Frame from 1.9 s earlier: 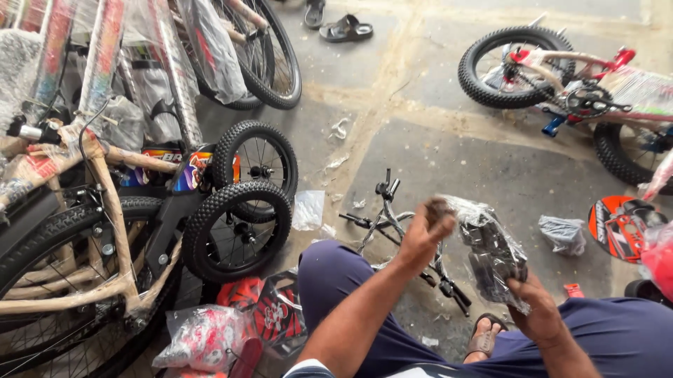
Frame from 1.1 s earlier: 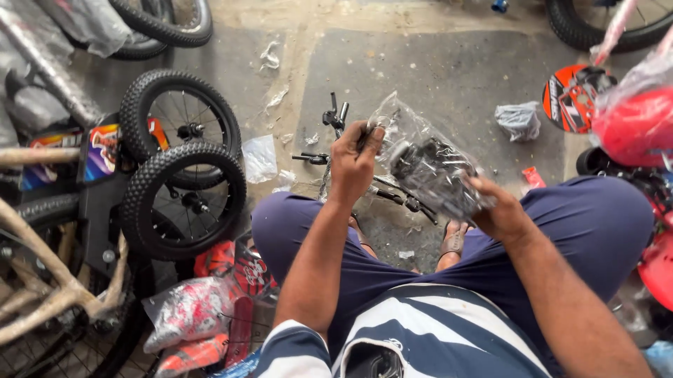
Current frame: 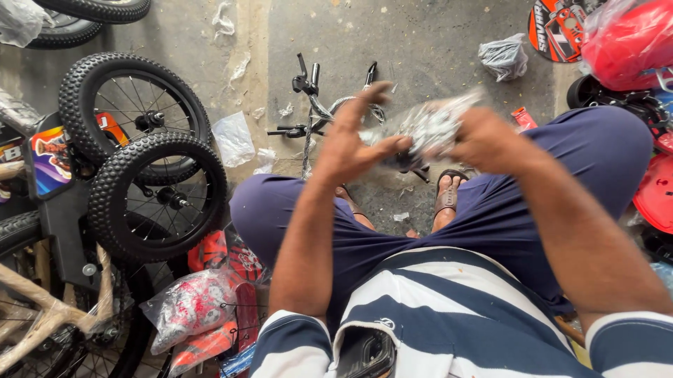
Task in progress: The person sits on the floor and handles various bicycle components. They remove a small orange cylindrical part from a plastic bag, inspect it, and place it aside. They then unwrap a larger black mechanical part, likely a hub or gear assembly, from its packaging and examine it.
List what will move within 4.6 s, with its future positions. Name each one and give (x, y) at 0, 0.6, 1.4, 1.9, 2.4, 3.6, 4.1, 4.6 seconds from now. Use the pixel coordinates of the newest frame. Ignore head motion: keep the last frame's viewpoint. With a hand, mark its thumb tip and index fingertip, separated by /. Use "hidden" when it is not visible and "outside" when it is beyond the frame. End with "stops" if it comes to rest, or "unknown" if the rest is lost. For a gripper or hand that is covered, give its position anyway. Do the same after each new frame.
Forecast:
clear water bottle: (421, 136) (425, 108) (432, 104) (453, 84) (413, 161) (421, 163) (372, 125) (353, 122)
black bottle cap: hidden (498, 104) (489, 105) (502, 98) (432, 161) (437, 137) (400, 87) (384, 83)
clear plastic bag: (426, 124) (440, 104) (383, 107) (394, 195) (410, 198) stops
left hand: (404, 143)/(386, 95) (370, 114)/(370, 93) (314, 95)/(319, 98) (373, 143)/(358, 129) (404, 156)/(413, 132) (430, 199)/(433, 144) (407, 131)/(403, 112) (374, 134)/(384, 116)
right hand: (441, 156)/(436, 141) (484, 105)/(470, 88) (496, 108)/(485, 94) (520, 85)/(501, 87) (426, 178)/(428, 143) (427, 158)/(435, 118) (425, 104)/(399, 108) (425, 104)/(388, 122)

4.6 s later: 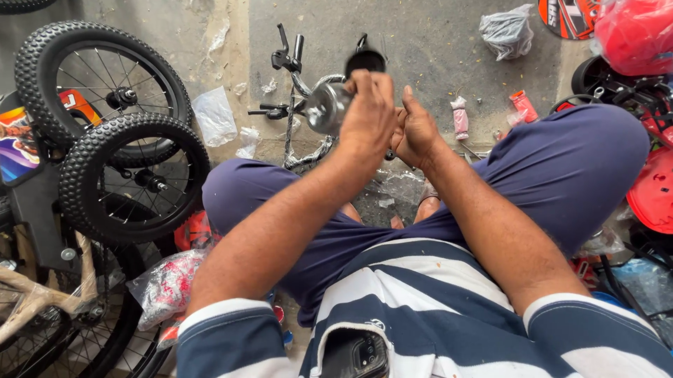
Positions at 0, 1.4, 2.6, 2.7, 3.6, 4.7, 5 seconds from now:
clear water bottle: (331, 107) (385, 134) (386, 151) (380, 141) (364, 115) (367, 126) (368, 122)
black bottle cap: (365, 65) (418, 140) (399, 151) (399, 138) (384, 107) (387, 119) (388, 114)
clear plastic bag: (394, 191) (394, 191) (394, 191) (394, 191) (394, 191) (420, 95) (423, 99)
left hand: (353, 121)/(365, 101) (378, 154)/(386, 105) (385, 162)/(400, 118) (378, 156)/(390, 110) (374, 145)/(366, 92) (376, 159)/(378, 102) (381, 155)/(383, 101)
right hand: (411, 89)/(371, 107) (416, 166)/(409, 116) (406, 163)/(384, 153) (406, 172)/(405, 133) (394, 162)/(391, 145) (433, 110)/(430, 101) (433, 103)/(431, 99)

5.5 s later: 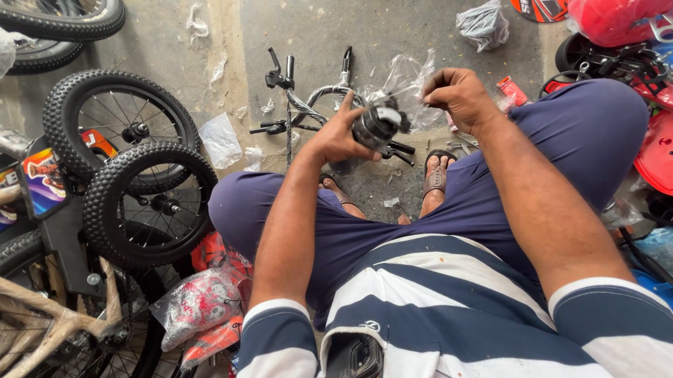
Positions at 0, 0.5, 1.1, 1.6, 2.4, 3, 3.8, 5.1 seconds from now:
clear water bottle: (363, 133) (366, 129) (307, 111) (369, 112) (378, 108) (451, 50) (319, 155) (313, 192)
black bottle cap: (383, 122) (385, 120) (281, 73) (389, 102) (445, 112) (509, 96) (363, 178) hidden
clear plastic bag: (408, 88) (403, 97) (365, 57) (364, 51) (362, 72) (244, 58) (214, 224) (120, 246)
left hand: (377, 163)/(372, 109) (384, 159)/(377, 105) (324, 114)/(304, 66) (381, 131)/(363, 75) (384, 133)/(359, 74) (224, 123)/(204, 78) (193, 249)/(188, 237) (243, 217)/(230, 203)
right hand: (429, 98)/(428, 92) (431, 104)/(432, 98) (494, 45)/(502, 37) (378, 141)/(400, 69) (428, 132)/(435, 95) (482, 88)/(484, 79) (356, 161)/(347, 159) (347, 213)/(337, 192)

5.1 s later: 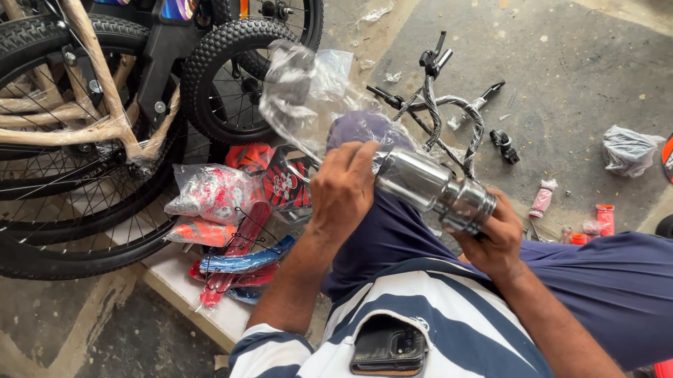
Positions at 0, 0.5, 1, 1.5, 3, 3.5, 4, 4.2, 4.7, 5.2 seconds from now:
clear water bottle: (431, 187) (460, 182) (648, 191) (539, 183) (509, 167) (527, 153) (528, 154) (538, 155) (508, 157) (504, 162)
black bottle cap: hidden (486, 223) (570, 237) (539, 233) (505, 228) (511, 217) (506, 219) (510, 220) (528, 217) hidden
clear plastic bag: (321, 110) (343, 87) (415, 106) (450, 97) (455, 77) (484, 52) (486, 48) (503, 55) (456, 63) (436, 111)
left hand: (371, 161)/(373, 142) (381, 162)/(393, 138) (409, 151)/(448, 117) (456, 151)/(487, 112) (479, 174)/(516, 145) (491, 150)/(474, 126) (470, 131)/(434, 95) (469, 137)/(442, 102) (486, 183)/(477, 139) (476, 189)/(475, 148)
right hand: (446, 227)/(455, 204) (481, 225)/(476, 208) (644, 242)/(589, 203) (544, 235)/(549, 219) (507, 213)/(499, 200) (533, 211)/(521, 187) (528, 211)/(518, 194) (544, 212)/(532, 180) (495, 210)/(506, 196) (495, 211)/(496, 197)

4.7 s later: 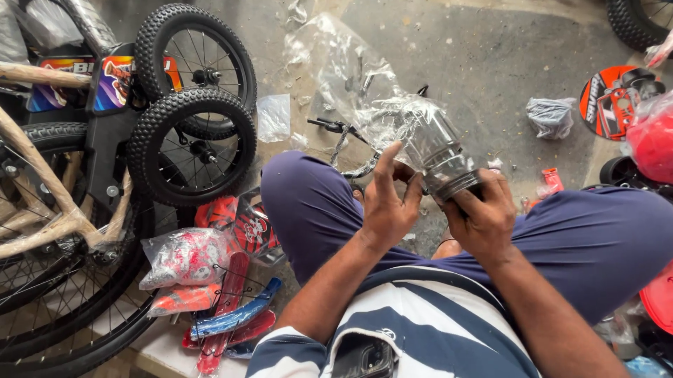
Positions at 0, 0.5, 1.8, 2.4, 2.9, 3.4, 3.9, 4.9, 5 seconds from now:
clear water bottle: (433, 149) (434, 153) (426, 186) (414, 213) (407, 231) (410, 243) (420, 254) stops
black bottle cap: (470, 196) hidden (480, 201) (479, 218) (451, 242) (438, 264) (439, 243) (437, 244) (438, 253)
clear plastic bag: (357, 84) (359, 128) (418, 160) (437, 187) (415, 213) (410, 236) (420, 251) (418, 250) (419, 257)
left hand: (422, 177)/(394, 144) (416, 186)/(400, 150) (392, 152)/(391, 118) (424, 234)/(416, 182) (417, 252)/(415, 215) (418, 266)/(420, 193) (420, 274)/(423, 228) (418, 273)/(424, 233) (417, 278)/(426, 237)
right hand: (441, 198)/(445, 184) (442, 199)/(440, 186) (456, 203)/(452, 189) (441, 235)/(445, 181) (433, 269)/(419, 229) (434, 285)/(419, 251) (426, 266)/(422, 217) (420, 253)/(427, 226) (425, 272)/(426, 230)

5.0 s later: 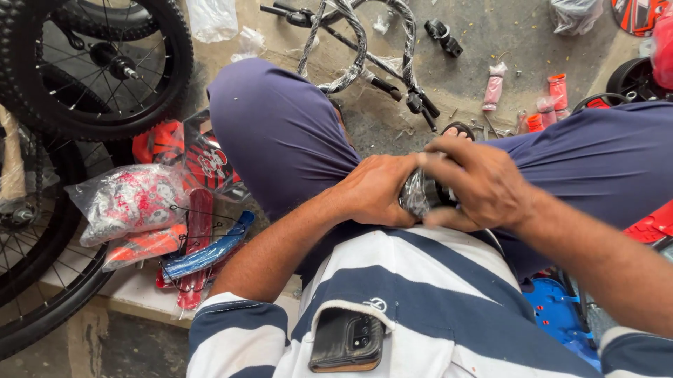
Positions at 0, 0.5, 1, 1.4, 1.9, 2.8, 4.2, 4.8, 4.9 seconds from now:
clear water bottle: (415, 193) (415, 200) (412, 192) (412, 193) (406, 188) outside hidden outside outside
black bottle cap: (442, 191) (442, 197) (438, 182) (437, 180) (445, 188) outside hidden hidden hidden
clear plastic bag: (415, 193) (416, 200) (413, 192) (413, 193) (410, 188) outside hidden hidden hidden
plastic-wrapped water bottle: hidden hidden hidden hidden hidden hidden outside (481, 87) (477, 76)
left hand: (414, 217)/(425, 170) (416, 220)/(423, 174) (414, 219)/(423, 168) (414, 213)/(424, 162) (414, 213)/(425, 163) (419, 129)/(425, 74) (514, 165)/(511, 18) (468, 91)/(467, 43) (462, 82)/(439, 1)
right hand: (425, 213)/(428, 164) (429, 215)/(436, 172) (413, 185)/(430, 156) (414, 175)/(432, 155) (422, 206)/(432, 163) (670, 205)/outside outside (472, 133)/(513, 48) (462, 121)/(512, 54)

